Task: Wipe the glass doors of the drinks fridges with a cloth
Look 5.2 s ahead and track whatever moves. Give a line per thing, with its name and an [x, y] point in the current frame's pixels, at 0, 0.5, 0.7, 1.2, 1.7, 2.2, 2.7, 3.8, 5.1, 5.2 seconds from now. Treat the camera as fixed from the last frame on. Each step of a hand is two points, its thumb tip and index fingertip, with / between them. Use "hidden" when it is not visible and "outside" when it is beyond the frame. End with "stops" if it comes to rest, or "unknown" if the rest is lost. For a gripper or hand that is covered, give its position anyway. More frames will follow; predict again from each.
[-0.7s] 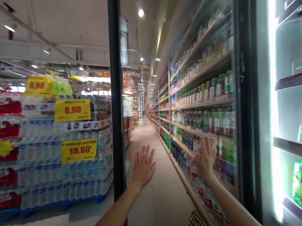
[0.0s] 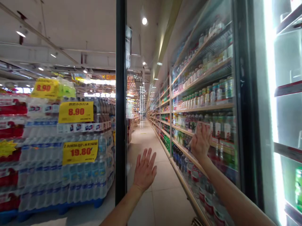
small whitish cleaning cloth: [202, 130] [174, 136] [202, 122] [184, 122] [194, 118] [193, 110] [175, 122] [173, 119] [158, 157] [162, 136]
left hand: [156, 165]/[155, 153] [154, 165]/[155, 153] [156, 165]/[156, 154] [153, 134]/[154, 122] [153, 131]/[153, 120] [153, 131]/[153, 119] [153, 131]/[153, 120] [156, 132]/[153, 119] [143, 168]/[148, 154] [140, 167]/[144, 154]
right hand: [193, 137]/[197, 126] [175, 144]/[168, 135] [192, 128]/[195, 116] [183, 128]/[179, 117] [189, 125]/[184, 115] [184, 118]/[185, 106] [174, 128]/[169, 117] [174, 128]/[169, 118] [160, 165]/[150, 160] [159, 150]/[151, 141]

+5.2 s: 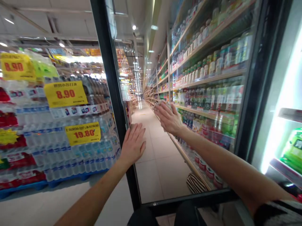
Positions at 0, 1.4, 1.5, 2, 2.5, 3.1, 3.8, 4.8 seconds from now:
small whitish cleaning cloth: [163, 110] [170, 127] [181, 117] [177, 132] [212, 123] [201, 126] [200, 123] [188, 108]
left hand: [143, 140]/[146, 128] [150, 132]/[149, 120] [152, 132]/[152, 120] [155, 132]/[155, 121] stops
right hand: [161, 124]/[152, 115] [171, 135]/[163, 130] [175, 128]/[171, 119] [178, 136]/[171, 129] [200, 130]/[204, 118] [194, 132]/[194, 122] [195, 129]/[195, 119] [200, 110]/[206, 99]

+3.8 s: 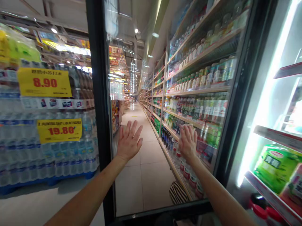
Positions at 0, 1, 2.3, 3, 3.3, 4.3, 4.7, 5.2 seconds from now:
small whitish cleaning cloth: [187, 132] [176, 115] [171, 121] [162, 119] [155, 106] [155, 99] [166, 119] [171, 122]
right hand: [181, 138]/[182, 127] [188, 119]/[194, 109] stops

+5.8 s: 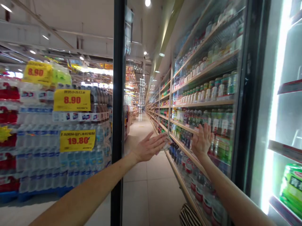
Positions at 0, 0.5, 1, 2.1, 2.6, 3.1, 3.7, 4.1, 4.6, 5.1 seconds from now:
small whitish cleaning cloth: [165, 143] [150, 123] [156, 137] [185, 123] [195, 137] [159, 115] [155, 136] [161, 147] [158, 125] [167, 144]
left hand: [158, 142]/[167, 136] [150, 134]/[153, 124] [152, 141]/[157, 131] [185, 134]/[192, 124] [191, 138]/[200, 130] [157, 122]/[164, 112] [151, 140]/[158, 130] [156, 151]/[165, 143] [157, 136]/[162, 125] [163, 149]/[173, 140]
right hand: [195, 134]/[199, 125] [195, 134]/[199, 125] [195, 134]/[199, 124] [202, 136]/[206, 125] [209, 138]/[213, 128] [204, 136]/[208, 125] [185, 132]/[188, 121] stops

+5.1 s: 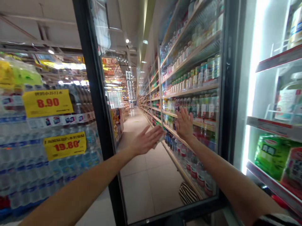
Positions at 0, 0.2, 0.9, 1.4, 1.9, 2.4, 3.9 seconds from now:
small whitish cleaning cloth: [158, 136] [153, 125] [152, 128] [151, 109] [164, 120] [164, 115] [135, 123]
left hand: [155, 141]/[163, 131] [151, 132]/[158, 122] [150, 133]/[157, 124] [154, 120]/[156, 108] [162, 124]/[168, 114] [163, 122]/[170, 113] [137, 131]/[139, 121]

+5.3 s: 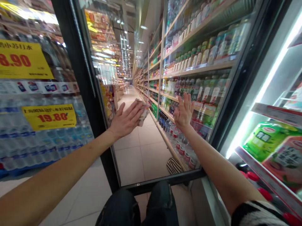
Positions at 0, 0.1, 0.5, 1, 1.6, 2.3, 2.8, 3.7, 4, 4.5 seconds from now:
small whitish cleaning cloth: [141, 111] [131, 96] [145, 102] [144, 97] [196, 82] [182, 107] [202, 112] [187, 116] [202, 113] [210, 105]
left hand: [138, 114]/[141, 103] [134, 107]/[134, 93] [146, 110]/[143, 92] [125, 108]/[121, 93] [127, 109]/[125, 94] [136, 113]/[135, 99] [137, 121]/[138, 108] [138, 125]/[138, 113] unknown
right hand: [176, 109]/[179, 95] [177, 109]/[179, 95] [154, 116]/[151, 99] [147, 103]/[145, 91] [184, 92]/[191, 79] [176, 115]/[178, 102] [185, 118]/[195, 107] [177, 126]/[182, 115] [186, 120]/[196, 109] [196, 111]/[207, 101]

